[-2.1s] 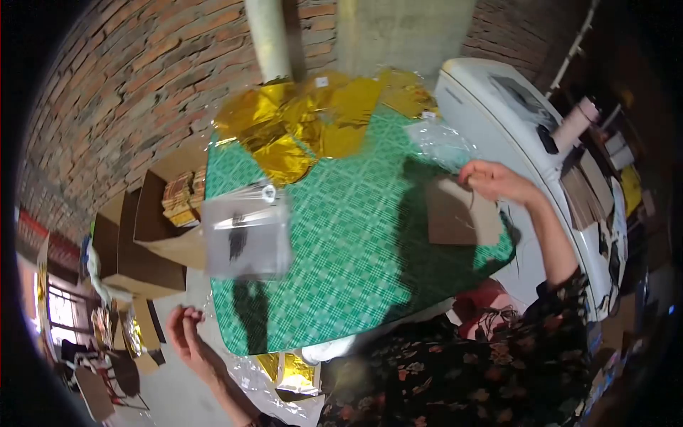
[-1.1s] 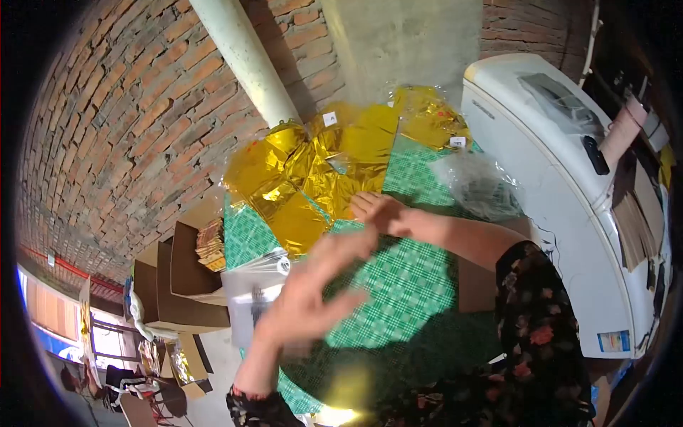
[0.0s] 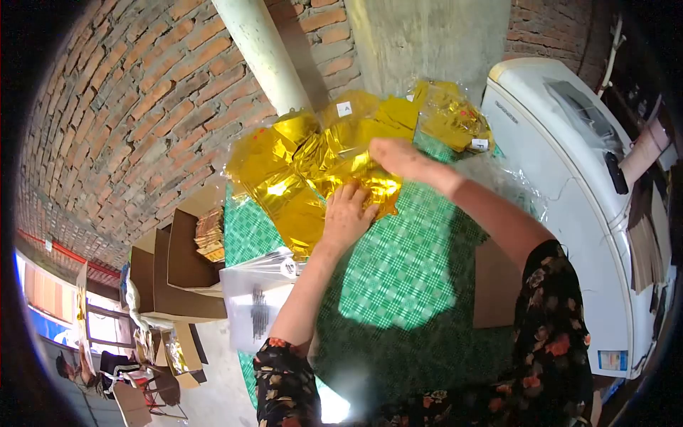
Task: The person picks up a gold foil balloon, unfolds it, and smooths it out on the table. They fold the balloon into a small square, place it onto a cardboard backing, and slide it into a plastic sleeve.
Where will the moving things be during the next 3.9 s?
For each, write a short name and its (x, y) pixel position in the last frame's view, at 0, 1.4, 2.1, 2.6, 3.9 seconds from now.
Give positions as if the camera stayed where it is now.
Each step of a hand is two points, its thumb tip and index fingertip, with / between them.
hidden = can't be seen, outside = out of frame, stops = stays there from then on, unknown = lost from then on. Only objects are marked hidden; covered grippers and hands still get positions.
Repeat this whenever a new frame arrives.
gold foil letter A balloon: (357, 160) (399, 299) (399, 315) (389, 312) (384, 327)
left hand: (374, 205)/(366, 188) (359, 247)/(342, 224) (323, 338)/(315, 322) (306, 269)/(285, 235) (287, 345)/(261, 329)
right hand: (370, 146)/(371, 148) (417, 345)/(419, 333) (426, 340)/(429, 298) (418, 347)/(433, 301) (422, 345)/(434, 305)

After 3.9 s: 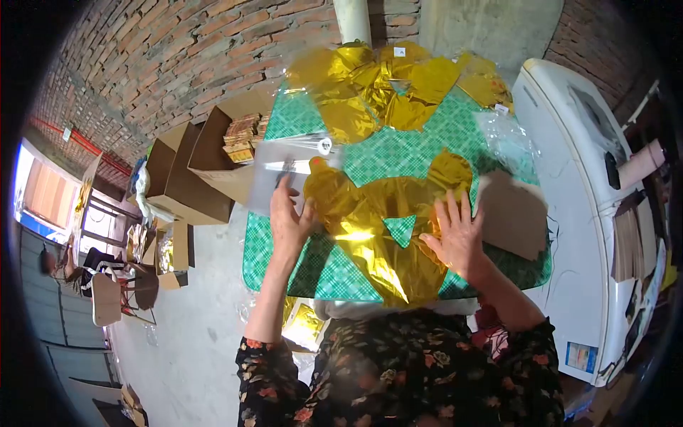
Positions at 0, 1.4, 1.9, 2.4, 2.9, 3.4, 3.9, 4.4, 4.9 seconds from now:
long gold foil letter balloon: (341, 101) (341, 101) (341, 90) (343, 91) (342, 91) (341, 90) (341, 90) (342, 90) (344, 83)
left hand: (306, 202)/(291, 178) (334, 164)/(335, 155) (347, 140)/(341, 118) (349, 132)/(344, 123) (347, 132)/(346, 124) (343, 132)/(342, 125) (346, 134)/(340, 117) (344, 134)/(342, 120) (355, 109)/(345, 101)
right hand: (423, 237)/(441, 200) (370, 137)/(362, 129) (356, 121)/(365, 116) (361, 104)/(367, 110) (367, 103)/(365, 100) (357, 135)/(363, 135) (353, 132)/(361, 128) (355, 101)/(366, 107) (361, 85)/(366, 83)

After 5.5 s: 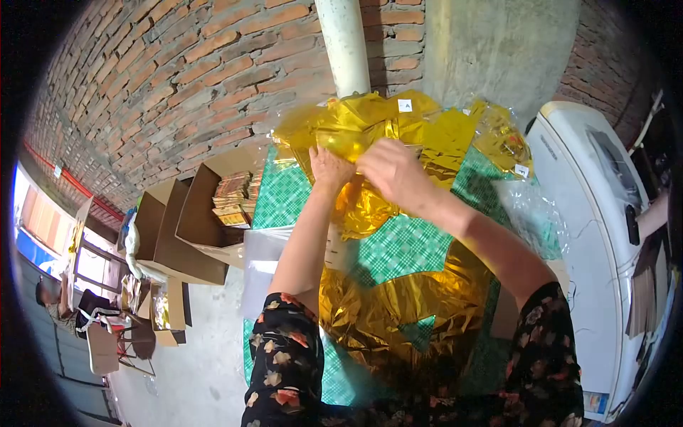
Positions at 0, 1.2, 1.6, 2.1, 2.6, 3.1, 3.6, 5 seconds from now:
long gold foil letter balloon: (354, 149) (385, 297) (387, 326) (410, 332) (395, 330) (394, 341) (403, 336) (414, 325)
left hand: (356, 161)/(339, 145) (376, 182)/(377, 163) (418, 409)/(438, 349) (397, 410)/(399, 400) (400, 415)/(397, 404) (397, 426)/(395, 417) (391, 425)/(388, 423) (370, 417)/(371, 412)
right hand: (364, 170)/(364, 166) (436, 381)/(440, 379) (433, 390)/(440, 385) (449, 354)/(460, 323) (426, 369)/(442, 343) (426, 274)/(419, 254) (445, 251)/(442, 229) (456, 226)/(461, 214)

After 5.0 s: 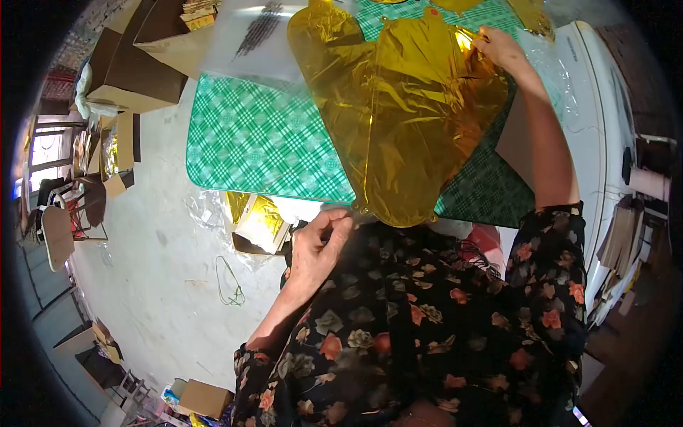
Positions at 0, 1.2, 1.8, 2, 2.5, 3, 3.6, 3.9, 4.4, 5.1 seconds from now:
long gold foil letter balloon: (411, 112) (409, 111) (408, 110) (412, 106) (421, 99) (466, 97) stops
left hand: (346, 219)/(345, 216) (352, 201)/(362, 217) (338, 172)/(326, 158) (424, 125)/(427, 65) (427, 127)/(431, 77) (425, 127)/(428, 77) (423, 128)/(423, 79) (427, 129)/(425, 79) (434, 124)/(425, 70) (454, 60)/(436, 23)
right hand: (474, 38)/(481, 33) (474, 43)/(478, 36) (471, 45)/(476, 39) (471, 42)/(474, 39) (480, 34)/(481, 30) (491, 318)/(568, 327) (476, 132)/(508, 46) (413, 64)/(419, 31) (415, 64)/(416, 35) (417, 65)/(424, 32)

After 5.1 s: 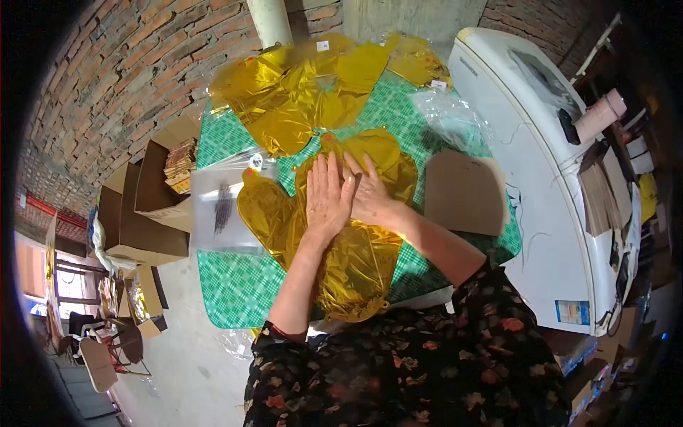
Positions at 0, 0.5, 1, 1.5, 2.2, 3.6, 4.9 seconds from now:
long gold foil letter balloon: (357, 226) (359, 219) (352, 226) (355, 225) (359, 225) (340, 229) (340, 229)
clear bag of gold balloons: (417, 62) (417, 62) (417, 62) (417, 62) (417, 62) (406, 52) (312, 219)
left hand: (352, 180)/(330, 155) (353, 185)/(339, 161) (352, 187)/(338, 163) (354, 187)/(338, 171) (354, 186)/(338, 165) (342, 182)/(328, 160) (260, 243)/(286, 218)
right hand: (332, 196)/(328, 165) (391, 140)/(395, 132) (355, 134)/(366, 128) (370, 167)/(361, 161) (357, 166)/(355, 127) (420, 42)/(421, 44) outside

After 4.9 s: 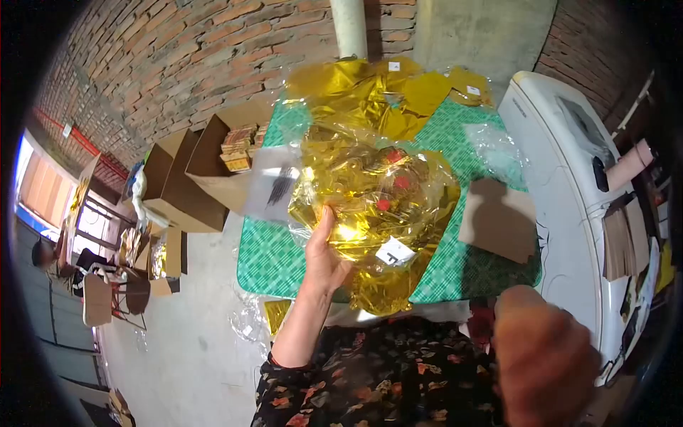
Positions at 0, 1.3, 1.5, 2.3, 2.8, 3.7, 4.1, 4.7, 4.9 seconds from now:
clear bag of gold balloons: (368, 203) (354, 289) (362, 298) (381, 277) (353, 300) (346, 327) (335, 318) (333, 297) (333, 286)
left hand: (322, 207)/(348, 195) (313, 260)/(324, 254) (313, 260)/(331, 256) (352, 286)/(345, 250) (335, 289)/(343, 268) (313, 292)/(328, 277) (312, 282)/(320, 266) (291, 262)/(299, 248) (271, 258)/(278, 241)
right hand: (504, 424)/outside (403, 284)/(412, 264) (396, 274)/(397, 246) (456, 241)/(433, 220) (416, 251)/(421, 223) (451, 238)/(434, 227) (390, 303)/(378, 301) (389, 315)/(382, 305) (408, 306)/(414, 304)

